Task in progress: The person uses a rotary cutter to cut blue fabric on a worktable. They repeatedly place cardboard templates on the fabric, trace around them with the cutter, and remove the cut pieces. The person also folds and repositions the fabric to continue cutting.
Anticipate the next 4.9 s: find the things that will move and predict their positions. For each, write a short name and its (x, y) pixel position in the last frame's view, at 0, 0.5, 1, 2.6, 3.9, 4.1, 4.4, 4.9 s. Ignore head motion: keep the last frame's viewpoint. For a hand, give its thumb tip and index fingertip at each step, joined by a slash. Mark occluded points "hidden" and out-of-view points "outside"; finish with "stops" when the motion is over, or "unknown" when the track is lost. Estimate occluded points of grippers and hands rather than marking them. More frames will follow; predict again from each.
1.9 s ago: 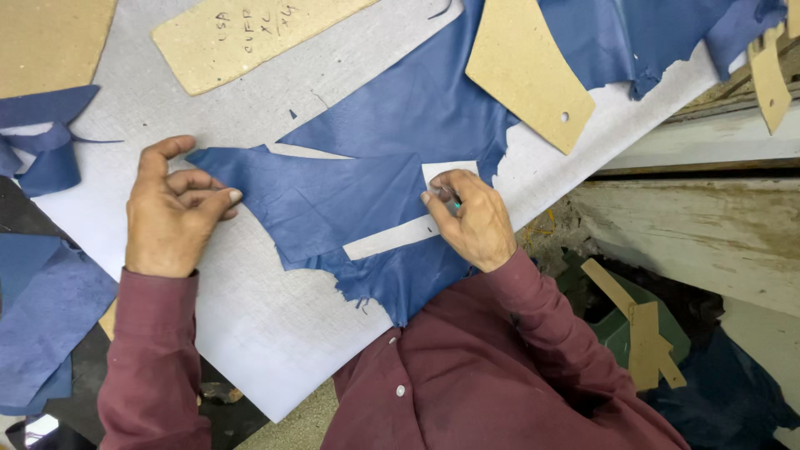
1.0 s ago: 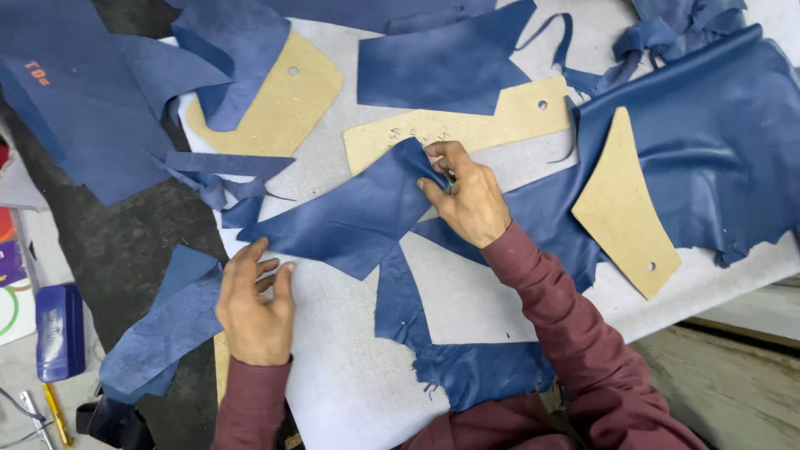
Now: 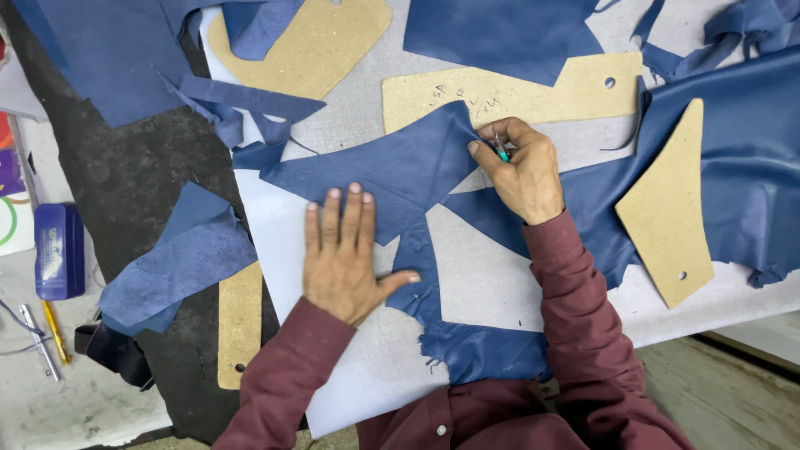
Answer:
cut blue leather panel: (381, 172) (398, 189) (464, 87) outside hidden hidden hidden hidden
green-handled cutter: (501, 151) (517, 239) (612, 83) hidden (560, 304) (550, 292) (552, 337) (554, 416)
ragged blue leather offcut: (475, 350) (475, 350) (475, 350) (475, 350) (475, 329) (469, 326) (477, 321) (481, 322)
left hand: (418, 286)/(362, 201) (442, 236)/(424, 166) (410, 76)/(399, 65) (78, 40)/(96, 45) (374, 243)/(368, 242) (412, 246)/(411, 231) (468, 389)/(465, 301) (456, 326)/(452, 291)
right hand: (476, 149)/(484, 138) (466, 239)/(471, 210) (551, 109)/(567, 89) outside (539, 302)/(549, 295) (536, 292)/(547, 286) (547, 307)/(560, 290) (534, 383)/(548, 375)

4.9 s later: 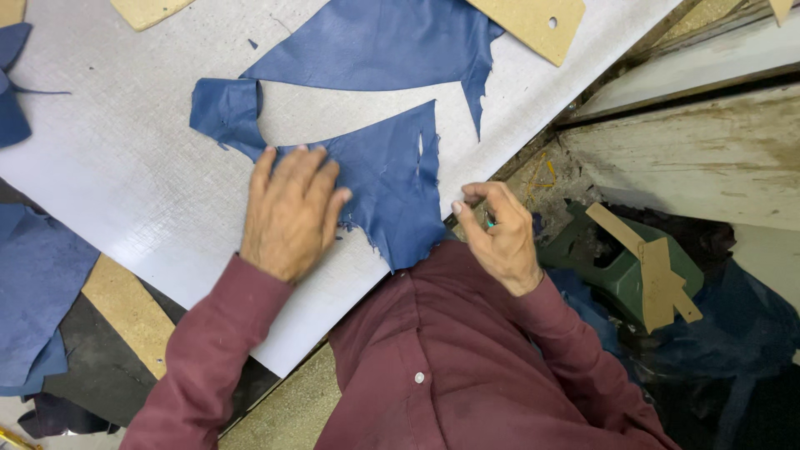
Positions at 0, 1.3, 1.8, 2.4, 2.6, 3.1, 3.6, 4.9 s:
green-handled cutter: (490, 221) (564, 107) (368, 72) (361, 89) (371, 108) (391, 110) (476, 152) (375, 137)
ragged blue leather offcut: (375, 175) (425, 164) (290, 180) (291, 172) (283, 173) (308, 160) (316, 156) (300, 201)
left hand: (355, 194)/(332, 163) (356, 184)/(338, 178) (316, 274)/(290, 245) (292, 236)/(226, 228) (303, 247)/(260, 250) (402, 212)/(315, 168) (378, 191)/(288, 140) (200, 332)/(130, 345)
right hand: (458, 203)/(468, 189) (514, 101)/(529, 89) (332, 95)/(325, 74) (333, 86)/(330, 60) (339, 105)/(337, 75) (365, 105)/(360, 83) (364, 165)/(347, 119) (282, 174)/(237, 149)

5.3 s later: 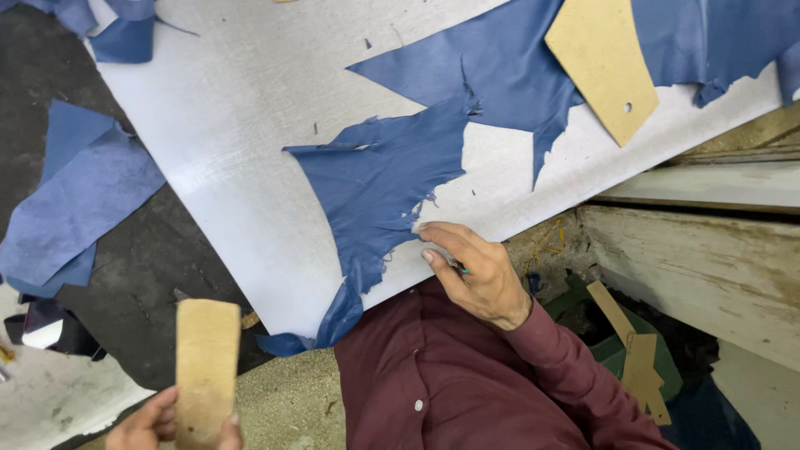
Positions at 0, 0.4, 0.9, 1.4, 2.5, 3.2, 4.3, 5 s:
green-handled cutter: (461, 269) (506, 268) (575, 155) outside (488, 157) hidden (432, 143) (401, 215)
large blue leather hide: (575, 56) (575, 56) (592, 52) (679, 29) (670, 36) stops
small rectangular cardboard template: (206, 373) (392, 175) (387, 177) (387, 175) (395, 172) (386, 174) (386, 184) (408, 164)
left hand: (238, 403)/(183, 367) (366, 234)/(335, 180) (346, 232)/(334, 204) (344, 229)/(331, 204) (350, 197)/(400, 163) (396, 200)/(425, 151) (466, 260)/(404, 211) (392, 164)/(427, 142)
right hand: (428, 251)/(424, 230) (478, 258)/(477, 248) (486, 124)/(492, 103) (579, 6)/outside (423, 199)/(413, 192) (459, 147)/(454, 115) (376, 190)/(359, 174) (355, 247)/(344, 222)

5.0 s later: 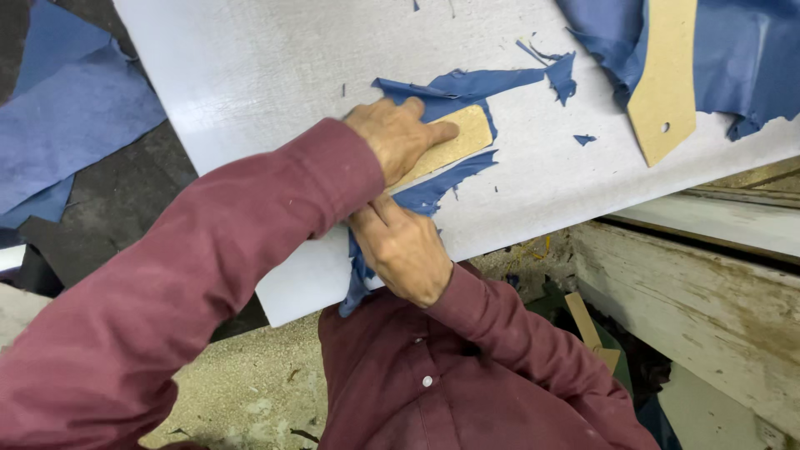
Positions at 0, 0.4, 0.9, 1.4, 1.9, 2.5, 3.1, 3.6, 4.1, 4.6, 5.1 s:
green-handled cutter: (415, 200) (389, 242) (427, 237) (464, 199) (530, 227) (582, 229) (615, 157) (607, 129) (670, 130) (718, 196) (640, 298)
large blue leather hide: (712, 56) (712, 56) (712, 56) (712, 56) (712, 56) (712, 56) (712, 56) (712, 56) (712, 56) outside (634, 32)
ragged blue leather offcut: (419, 200) (407, 223) (408, 222) (406, 221) (445, 241) (540, 220) (669, 41) (669, 41) hidden hidden hidden
small rectangular cardboard template: (431, 148) (434, 150) (306, 50) (275, 55) (288, 55) (306, 71) stops
curved tapered cardboard template: (664, 85) (664, 85) (664, 85) (664, 85) (664, 85) (664, 85) (664, 85) (664, 85) (645, 68) (676, 103) (644, 210)
rectangular blue leather strip: hidden hidden (412, 154) (326, 165) (124, 143) stops
thin blue leather scrap: (469, 85) (469, 85) (469, 85) (469, 85) (469, 85) (620, 225) (668, 117) outside hidden hidden hidden
left hand: (413, 145)/(453, 127) (397, 175)/(438, 131) (325, 128)/(309, 73) (278, 168)/(256, 164) (281, 157)/(242, 106) (504, 268)/(511, 190) (476, 161)/(451, 112) (577, 153)/(588, 104) (525, 151)/(496, 121) (559, 41)/(541, 20) (499, 96)/(482, 79)
right hand: (362, 227)/(356, 198) (401, 259)/(392, 230) (407, 230)/(419, 205) (433, 206)/(446, 187) (505, 213)/(511, 211) (562, 211)/(563, 211) (598, 154)/(608, 130) (590, 123)/(625, 93) (624, 135)/(673, 110) (701, 148)/(689, 146) (653, 265)/(653, 254)

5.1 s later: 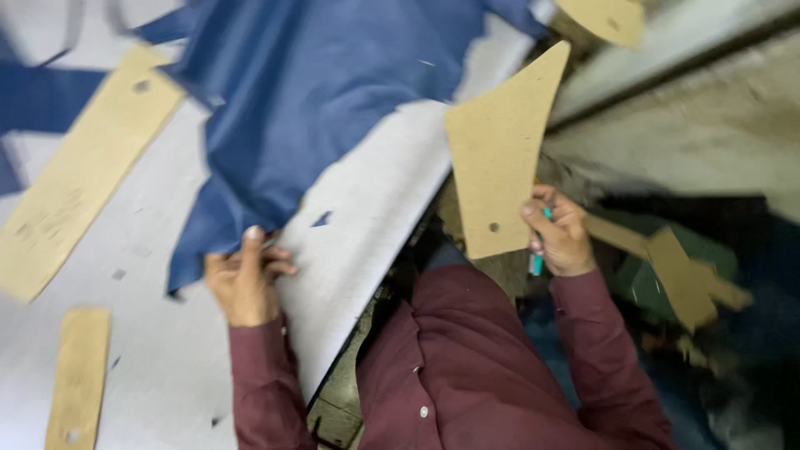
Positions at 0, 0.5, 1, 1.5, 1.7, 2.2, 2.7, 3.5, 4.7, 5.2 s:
green-handled cutter: (540, 244) (579, 387) (642, 279) (523, 158) (502, 121) (570, 97) outside (456, 54) (508, 8) (515, 37)
large blue leather hide: (319, 87) (316, 98) (314, 110) (353, 165) (366, 149) (402, 167) (126, 70) (279, 227) (318, 181) (328, 200)
curved tapered cardboard template: (500, 153) (568, 312) (697, 282) (697, 282) (697, 282) hidden hidden hidden hidden hidden
right hand: (523, 209)/(520, 196) (594, 327)/(587, 324) (626, 261)/(638, 249) (497, 150)/(516, 123) (471, 122)/(498, 98) (557, 76)/(552, 84) outside (429, 62)/(450, 29) (499, 18)/(503, 21) (489, 41)/(509, 28)

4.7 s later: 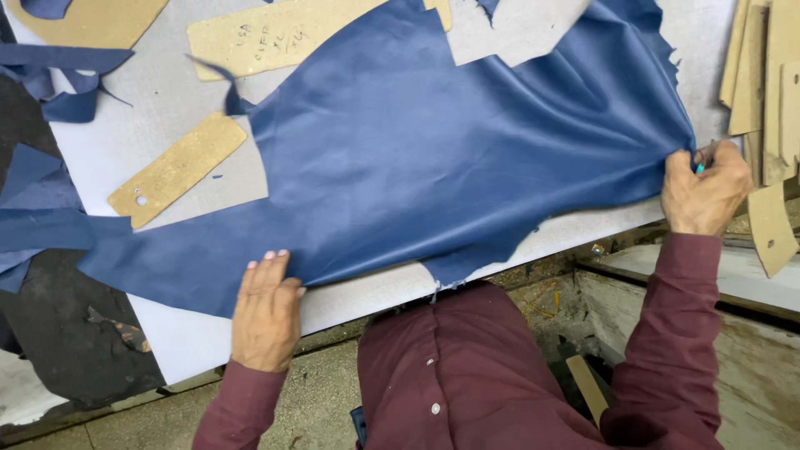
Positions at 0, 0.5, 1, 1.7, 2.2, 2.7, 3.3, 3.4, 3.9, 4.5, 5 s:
green-handled cutter: (701, 162) (687, 188) (689, 201) (702, 218) (684, 242) (651, 230) (650, 148) (661, 151) (647, 188) (657, 260) (579, 227)
large blue leather hide: (431, 162) (419, 185) (419, 182) (421, 193) (405, 210) (352, 223) (364, 222) (370, 216) (376, 225) (391, 217) (391, 217)
left hand: (297, 284)/(290, 279) (298, 279)/(241, 234) (458, 319)/(427, 250) (231, 301)/(219, 311) (192, 305)/(173, 313) unknown
right hand: (687, 164)/(687, 168) (663, 173)/(689, 177) (662, 181)/(689, 177) (689, 194)/(705, 197) (665, 219)/(680, 220) (629, 212)/(655, 202) (626, 143)/(644, 148) (639, 140)/(654, 147) (628, 169)/(640, 141) (548, 220)/(575, 167) (550, 224)/(576, 179)

